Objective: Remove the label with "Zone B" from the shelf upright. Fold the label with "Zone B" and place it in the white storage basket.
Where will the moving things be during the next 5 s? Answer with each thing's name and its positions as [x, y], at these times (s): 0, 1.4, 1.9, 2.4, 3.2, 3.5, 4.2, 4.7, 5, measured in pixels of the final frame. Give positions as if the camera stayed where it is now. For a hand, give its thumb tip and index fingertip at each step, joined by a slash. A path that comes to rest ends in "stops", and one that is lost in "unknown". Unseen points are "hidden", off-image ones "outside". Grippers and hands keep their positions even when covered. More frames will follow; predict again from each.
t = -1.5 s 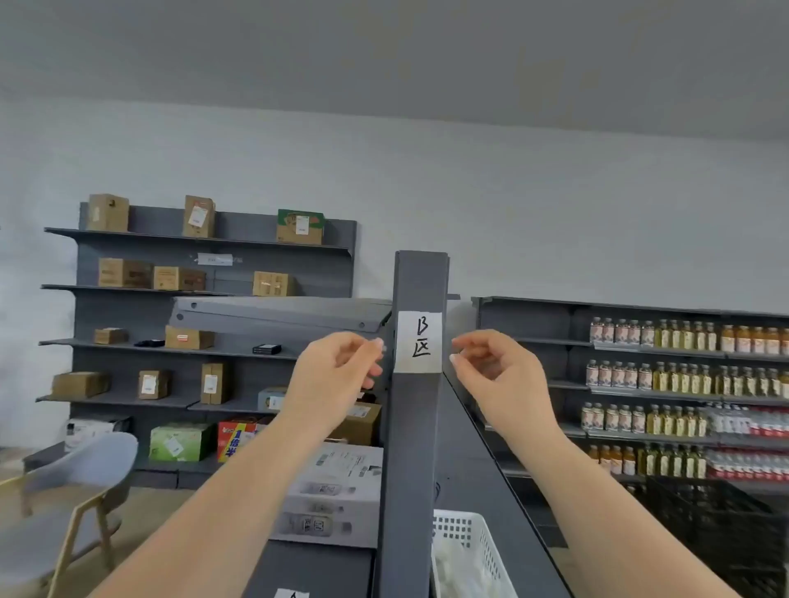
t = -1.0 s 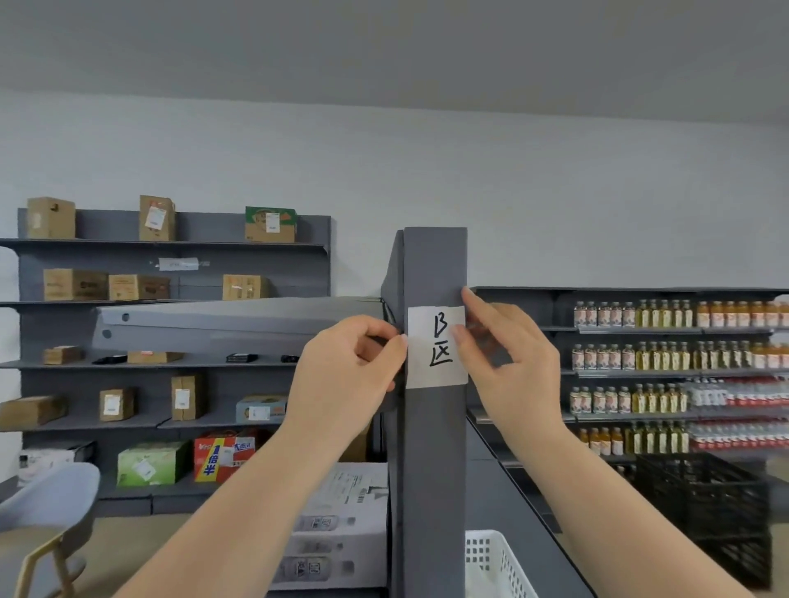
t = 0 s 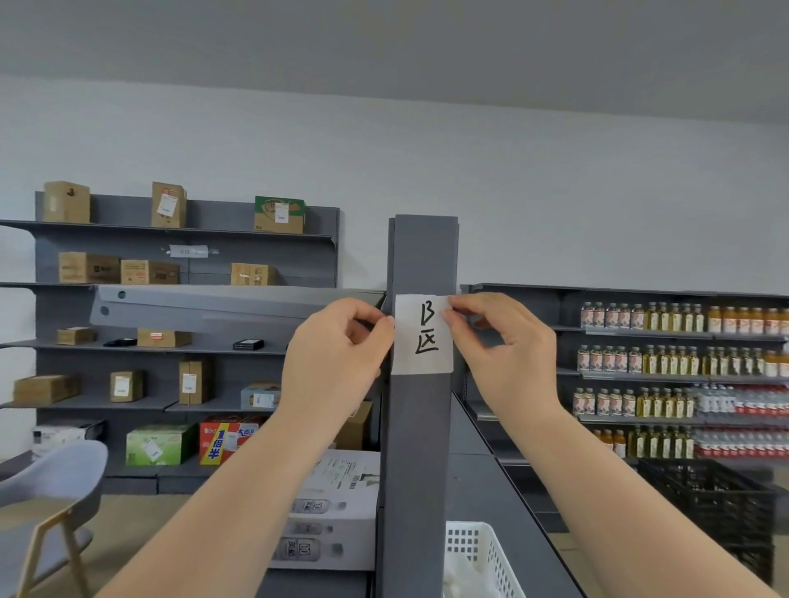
white label marked B区: [423, 334] [423, 334] [423, 339] [425, 344] [427, 338] [432, 345] [447, 382] [476, 418] [487, 425]
left hand: [388, 313]/[389, 323] [391, 315]/[389, 320] [399, 316]/[389, 292] [405, 327]/[402, 325] [406, 322]/[405, 329] [409, 331]/[412, 337] [415, 361]/[416, 362] [450, 404]/[445, 388] [468, 457]/[463, 401]
right hand: [449, 311]/[448, 300] [452, 297]/[448, 303] [455, 298]/[452, 307] [459, 308]/[458, 319] [461, 299]/[457, 306] [466, 309]/[466, 319] [481, 346]/[478, 332] [497, 428]/[492, 385] [512, 435]/[503, 407]

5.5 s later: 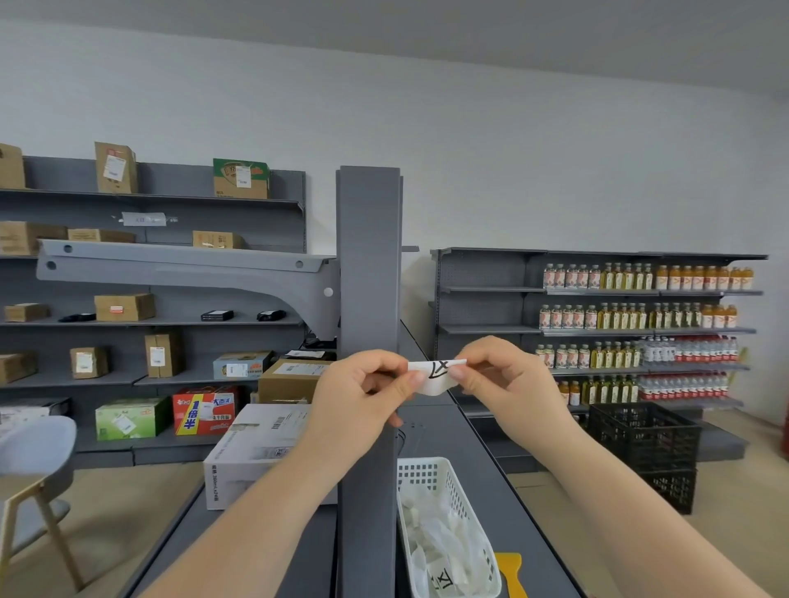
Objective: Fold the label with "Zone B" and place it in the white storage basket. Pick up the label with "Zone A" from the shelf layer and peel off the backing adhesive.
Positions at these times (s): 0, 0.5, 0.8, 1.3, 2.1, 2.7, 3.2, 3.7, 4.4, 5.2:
white label marked B区: [436, 375] [454, 400] [471, 438] [487, 465] [486, 484] [474, 504] [455, 532] hidden hidden hidden
white label marked A区: [249, 581] [249, 581] [249, 581] [249, 581] [249, 581] [249, 581] [249, 581] [249, 581] [249, 581] outside
left hand: [418, 373]/[413, 371] [437, 400]/[435, 390] [456, 433]/[460, 428] [474, 456]/[461, 451] [477, 486]/[485, 472] [453, 513]/[456, 491] [448, 560]/[453, 523] outside/[429, 592] outside outside
right hand: [451, 370]/[448, 371] [471, 395]/[462, 381] [488, 429]/[479, 426] [493, 464]/[487, 455] [493, 484]/[492, 485] [485, 503]/[481, 503] [461, 533]/[455, 527] [430, 596]/[427, 589] [276, 597]/[254, 586] outside

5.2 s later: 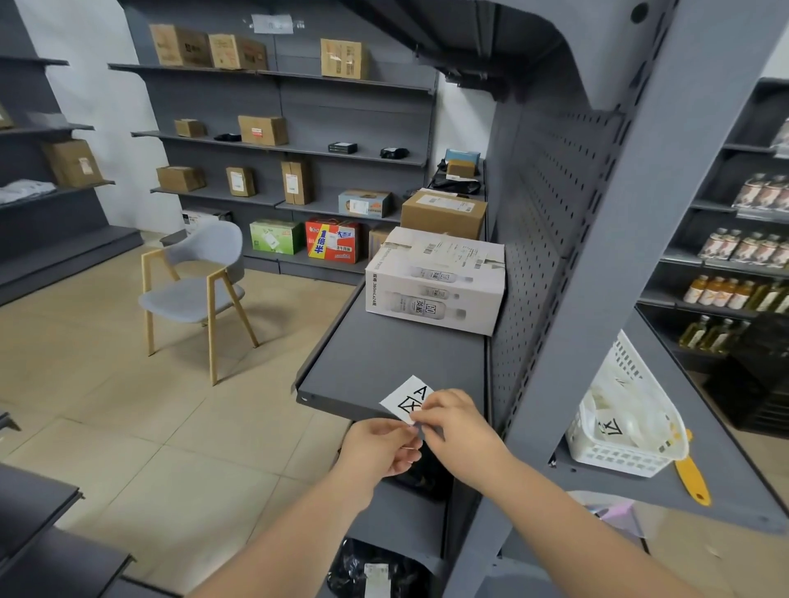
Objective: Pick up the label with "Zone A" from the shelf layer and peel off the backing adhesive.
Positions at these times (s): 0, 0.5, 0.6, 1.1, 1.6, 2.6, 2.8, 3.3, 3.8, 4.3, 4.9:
white label marked A区: [408, 399] [411, 400] [411, 399] [411, 398] [410, 398] [415, 393] [415, 376] [418, 357] [429, 357] [521, 374] outside
translucent label backing paper: hidden hidden hidden hidden hidden [410, 404] [408, 399] [403, 389] [398, 404] [496, 431] [638, 376]
left hand: [415, 429]/[418, 433] [415, 425]/[419, 429] [415, 426]/[419, 430] [413, 425]/[419, 428] [413, 422]/[419, 427] [409, 421]/[407, 423] [401, 422]/[402, 421] [387, 417]/[387, 418] [390, 439]/[394, 436] [475, 447]/[479, 447] [662, 397]/[674, 402]
right hand: [420, 421]/[407, 414] [420, 419]/[407, 413] [419, 419]/[406, 414] [418, 423]/[406, 414] [415, 418]/[404, 415] [432, 378]/[424, 381] [436, 365]/[428, 369] [440, 341]/[433, 345] [454, 340]/[446, 344] [563, 394]/[555, 388] outside

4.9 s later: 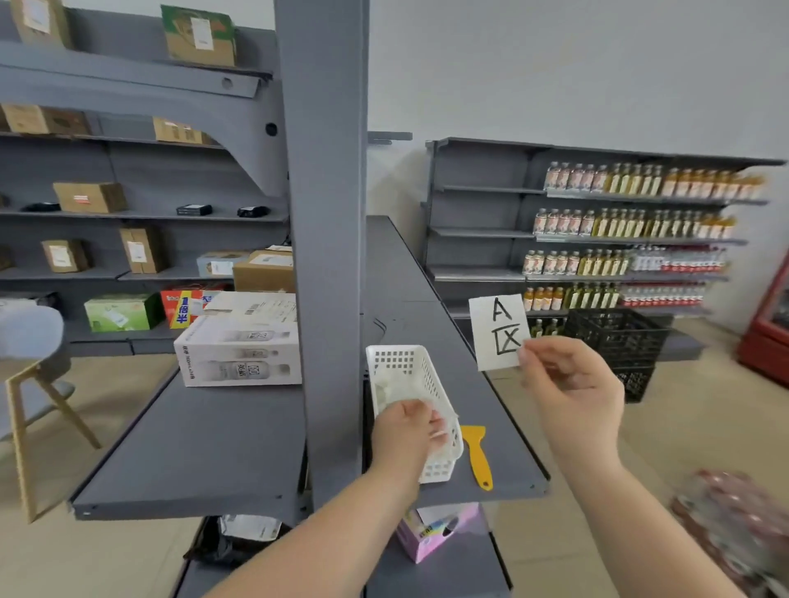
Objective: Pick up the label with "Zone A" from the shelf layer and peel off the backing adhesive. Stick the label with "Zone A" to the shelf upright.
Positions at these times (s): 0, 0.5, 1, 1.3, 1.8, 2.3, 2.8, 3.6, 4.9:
white label marked A区: [501, 332] [468, 345] [472, 315] [468, 274] [396, 217] [327, 123] [325, 90] stops
translucent label backing paper: [404, 397] [427, 438] [413, 441] stops
left hand: [427, 410]/[434, 412] [421, 387]/[430, 379] [456, 309]/[458, 315] [445, 269]/[451, 276] [368, 206]/[374, 219] [290, 82]/[300, 117] [290, 48]/[290, 91] [296, 61]/[283, 91] [306, 3]/outside
right hand: [521, 351]/[526, 346] [485, 364]/[491, 357] [491, 340]/[500, 331] [524, 255]/[518, 245] [425, 186]/[422, 202] [357, 83]/[360, 113] [355, 48]/[367, 80] [348, 55]/[362, 84] [324, 7]/[371, 72]

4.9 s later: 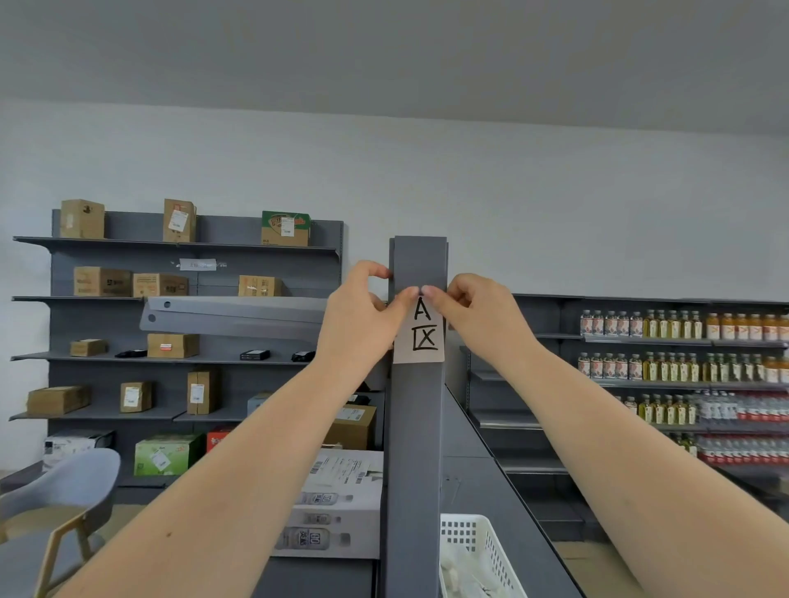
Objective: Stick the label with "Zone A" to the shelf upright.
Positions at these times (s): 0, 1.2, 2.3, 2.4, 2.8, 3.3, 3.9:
left hand: [413, 284]/[389, 274] [413, 315]/[390, 267] [420, 352]/[388, 293] [412, 353]/[389, 295] [397, 355]/[390, 298] [393, 354]/[391, 303] [393, 356]/[389, 310]
right hand: [424, 285]/[450, 313] [429, 317]/[445, 319] [423, 352]/[452, 369] [425, 351]/[453, 368] [435, 354]/[448, 368] [438, 349]/[446, 367] [441, 356]/[444, 369]

